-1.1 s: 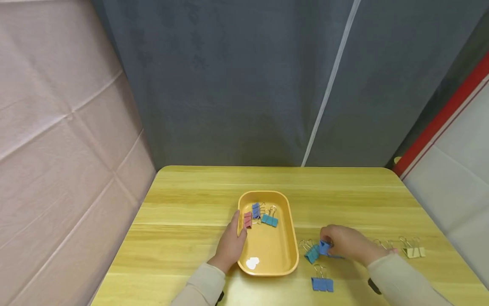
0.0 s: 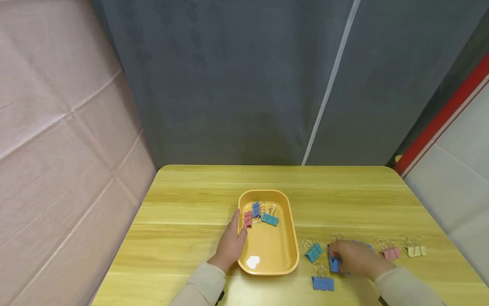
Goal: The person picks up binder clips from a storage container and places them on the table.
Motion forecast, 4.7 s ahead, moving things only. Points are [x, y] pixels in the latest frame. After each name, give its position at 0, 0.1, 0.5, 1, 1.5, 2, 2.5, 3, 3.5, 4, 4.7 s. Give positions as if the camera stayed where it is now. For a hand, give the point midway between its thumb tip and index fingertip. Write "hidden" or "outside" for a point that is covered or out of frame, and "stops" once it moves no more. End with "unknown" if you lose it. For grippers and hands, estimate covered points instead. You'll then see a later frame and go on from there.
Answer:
large blue binder clip: [337, 265] [337, 267] [339, 272] [341, 276] [344, 280] [347, 283] stops
right hand: [341, 270] [341, 271] [342, 275] [347, 279] [350, 282] [353, 284] [353, 284] [352, 284] [353, 284] [341, 271] [312, 243]

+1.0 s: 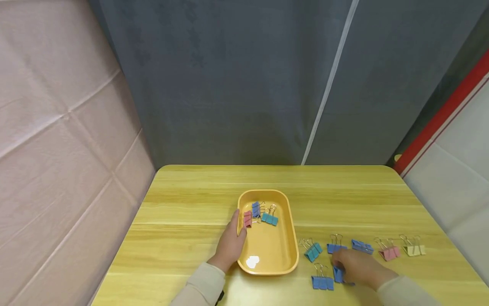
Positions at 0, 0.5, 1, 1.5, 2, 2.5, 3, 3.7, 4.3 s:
large blue binder clip: [341, 275] [344, 280] [346, 283] stops
right hand: [347, 278] [350, 281] [353, 283] [352, 284] [352, 284] [353, 283] [341, 270] [312, 243] [289, 224]

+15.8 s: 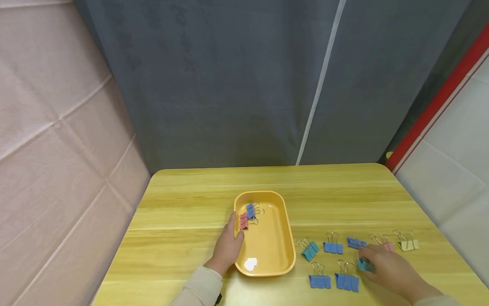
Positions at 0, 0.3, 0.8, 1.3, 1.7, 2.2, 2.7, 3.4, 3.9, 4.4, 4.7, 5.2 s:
teal binder clip: [365, 265] [365, 268] [367, 273] [370, 279] [370, 281] stops
right hand: [364, 270] [362, 272] [365, 278] [369, 285] [371, 288] [371, 289] [370, 290] [366, 281] [349, 257] [323, 235] [305, 226] [278, 219]

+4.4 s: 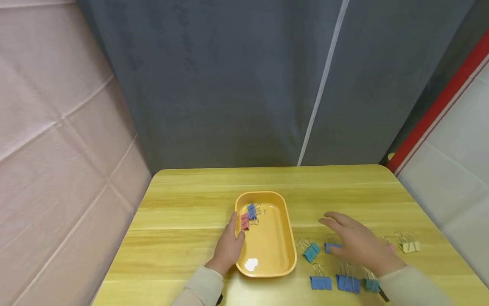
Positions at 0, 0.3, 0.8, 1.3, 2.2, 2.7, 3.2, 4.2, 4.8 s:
right hand: [324, 236] [306, 227] [279, 220] [259, 217] [246, 222] stops

